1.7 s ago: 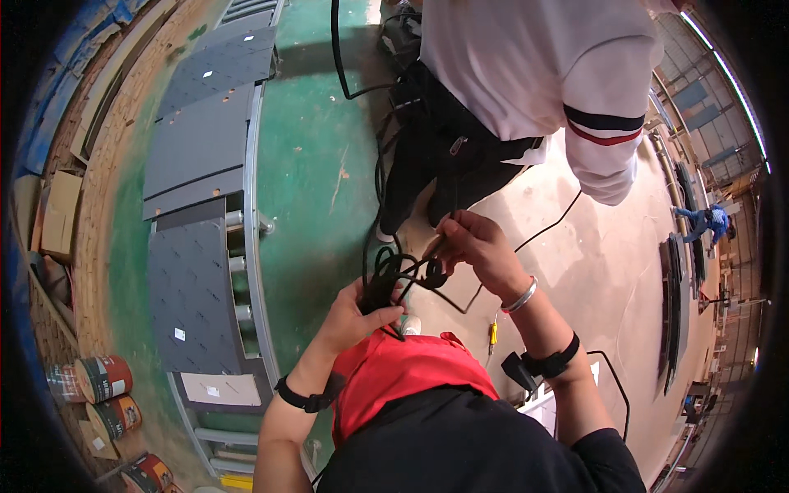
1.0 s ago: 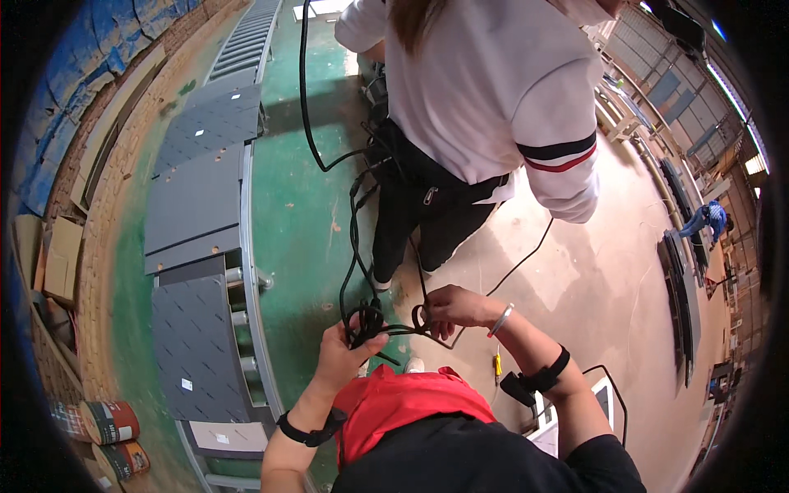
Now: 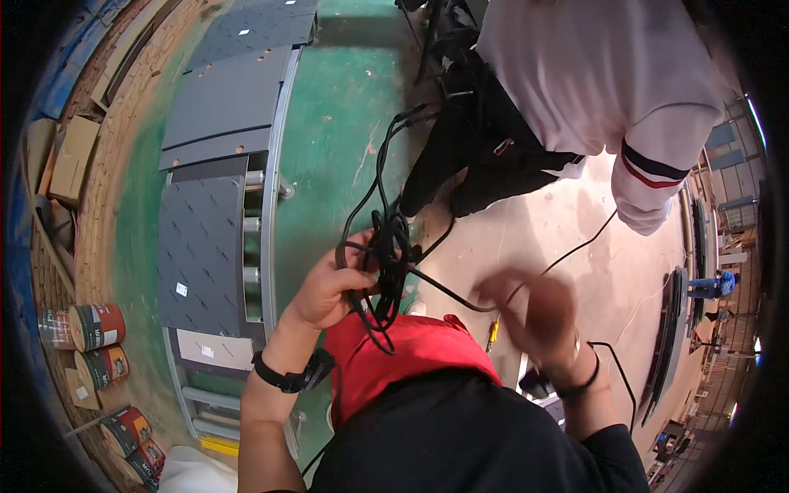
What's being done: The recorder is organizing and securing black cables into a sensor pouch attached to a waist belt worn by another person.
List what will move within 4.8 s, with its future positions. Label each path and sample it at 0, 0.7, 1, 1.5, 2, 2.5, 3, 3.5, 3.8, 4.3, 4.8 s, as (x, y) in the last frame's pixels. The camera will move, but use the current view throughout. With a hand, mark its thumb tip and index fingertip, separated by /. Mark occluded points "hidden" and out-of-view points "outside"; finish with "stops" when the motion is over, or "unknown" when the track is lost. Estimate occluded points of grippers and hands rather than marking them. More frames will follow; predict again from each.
bundle of black cables: (390, 261) (434, 256) (447, 255) (473, 277) (475, 290) (464, 285) (465, 270) (475, 263) (493, 265) (465, 251) (460, 265)
left hand: (374, 279)/(389, 230) (424, 271)/(440, 246) (420, 273)/(438, 243) (452, 259)/(462, 250) (450, 288)/(461, 244) (443, 293)/(458, 225) (452, 313)/(449, 226) (458, 312)/(447, 262) (466, 304)/(454, 261) (441, 274)/(439, 236) (402, 275)/(393, 248)
right hand: (487, 302)/(482, 291) (471, 280)/(454, 244) (478, 325)/(482, 253) (563, 278)/(529, 253) (544, 347)/(539, 256) (475, 364)/(515, 261) (510, 275)/(499, 265) (485, 298)/(498, 241) (484, 268)/(476, 258) (476, 275)/(457, 246) (506, 338)/(424, 319)

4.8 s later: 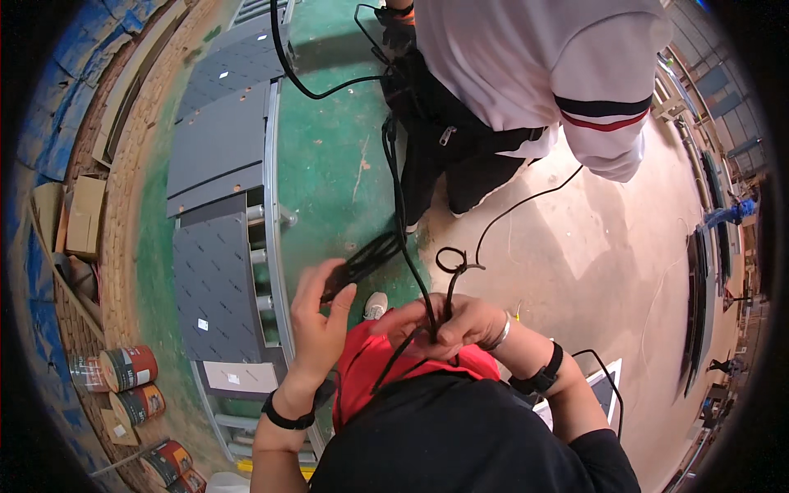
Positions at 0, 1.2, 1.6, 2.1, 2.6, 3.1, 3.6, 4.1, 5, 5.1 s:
bundle of black cables: (401, 271) (400, 277) (398, 272) (401, 275) (400, 272) (401, 263) (407, 257) (408, 266) (440, 267) (433, 269)
left hand: (351, 287)/(341, 264) (361, 290)/(395, 293) (369, 299)/(406, 294) (363, 294)/(390, 255) (356, 284)/(402, 265) (381, 299)/(378, 262) (385, 272)/(390, 269) (359, 278)/(367, 259) (427, 301)/(431, 285) (416, 301)/(421, 292)
right hand: (447, 339)/(374, 327) (409, 286)/(412, 279) (392, 269)/(407, 279) (407, 310)/(401, 290) (402, 304)/(400, 300) (415, 305)/(417, 304) (429, 279)/(429, 257) (408, 264)/(407, 245) (429, 284)/(434, 258) (441, 291)/(443, 255)

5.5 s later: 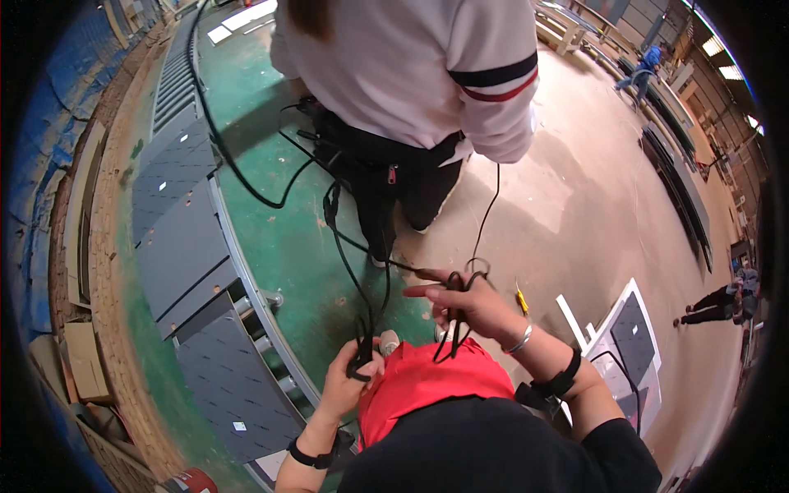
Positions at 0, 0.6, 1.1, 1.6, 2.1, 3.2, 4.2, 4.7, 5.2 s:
bundle of black cables: (413, 318) (332, 338) (291, 324) (291, 318) (347, 349) (386, 386) (392, 372) (372, 374) (373, 355)
left hand: (376, 364)/(376, 344) (325, 373)/(321, 357) (265, 373)/(286, 326) (279, 370)/(279, 312) (317, 356)/(357, 345) (348, 352)/(384, 356) (344, 395)/(371, 353) (340, 389)/(352, 355) (350, 381)/(346, 359)
right hand: (431, 295)/(421, 278) (320, 325)/(315, 316) (278, 296)/(282, 297) (298, 288)/(300, 287) (353, 309)/(352, 305) (408, 372)/(403, 365) (411, 358)/(407, 344) (393, 360)/(386, 343) (379, 353)/(389, 334)

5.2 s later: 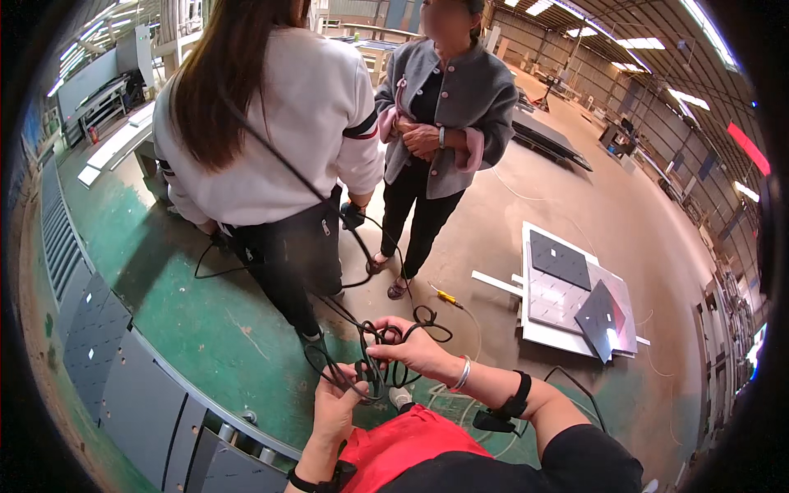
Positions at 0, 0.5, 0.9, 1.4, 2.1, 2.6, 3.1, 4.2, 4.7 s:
bundle of black cables: (367, 355) (363, 367) (336, 369) (356, 360) (324, 355) (308, 382) (308, 388) (275, 346) (303, 293)
left hand: (366, 386)/(350, 373) (366, 384)/(349, 361) (331, 394)/(309, 357) (360, 421)/(356, 392) (315, 397)/(309, 400) (236, 406)/(272, 402) (270, 403)/(303, 407) (372, 387)/(367, 374) (340, 366)/(338, 383)
right hand: (371, 348)/(367, 334) (389, 358)/(367, 343) (394, 329)/(386, 320) (400, 276)/(389, 265) (339, 330)/(331, 323) (328, 348)/(326, 349) (332, 354)/(326, 358) (280, 339)/(270, 333) (253, 288)/(266, 289)

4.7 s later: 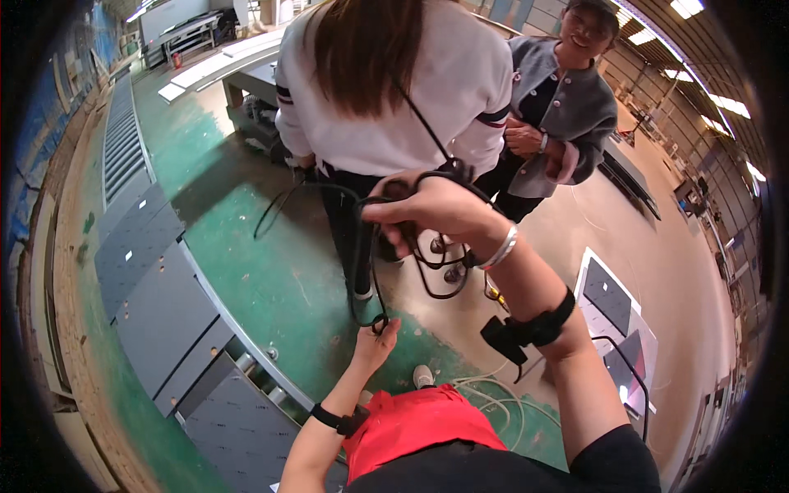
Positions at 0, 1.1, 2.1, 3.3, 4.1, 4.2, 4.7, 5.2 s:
bundle of black cables: (397, 240) (423, 311) (381, 332) (390, 305) (407, 298) (405, 306) (409, 216) (402, 188)
left hand: (400, 323)/(391, 340) (388, 285)/(420, 303) (326, 288)/(336, 287) (376, 266)/(387, 265) (421, 294)/(416, 289) (428, 294)/(423, 295) (426, 227)/(419, 243) (416, 191)/(408, 201)
right hand: (369, 216)/(376, 223) (430, 332)/(444, 299) (444, 357)/(438, 338) (388, 253)/(375, 273) (389, 275)/(391, 248) (402, 269)/(394, 260) (460, 230)/(433, 227) (459, 213)/(446, 209)

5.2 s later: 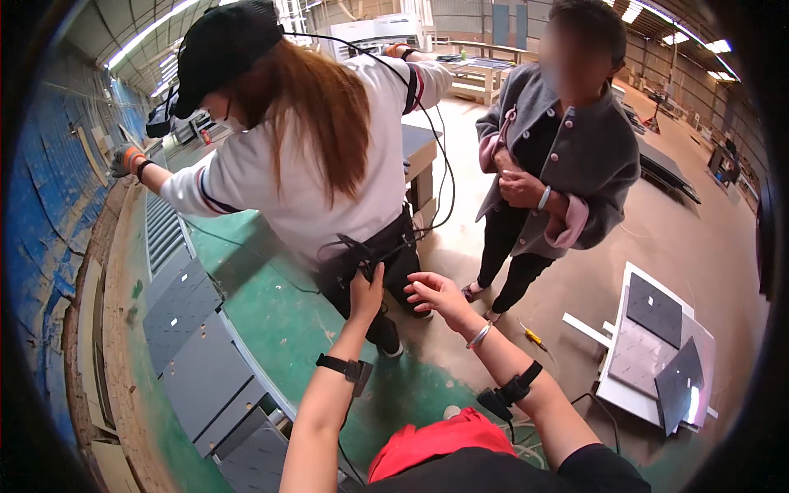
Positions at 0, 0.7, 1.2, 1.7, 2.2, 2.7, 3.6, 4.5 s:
bundle of black cables: (367, 264) (377, 265) (386, 320) (379, 331) (390, 327) (389, 352) (367, 356) (372, 352)
left hand: (380, 265)/(377, 274) (389, 261)/(387, 269) (397, 311)/(401, 319) (370, 315)/(384, 312) (388, 315)/(394, 310) (387, 351)/(382, 325) (379, 360)/(380, 355) (381, 352)/(380, 361)
right hand: (415, 284)/(409, 279) (419, 264)/(411, 262) (400, 306)/(389, 279) (408, 329)/(401, 312) (411, 328)/(410, 305) (404, 327)/(397, 324) (387, 320)/(378, 322) (378, 336)/(374, 322)

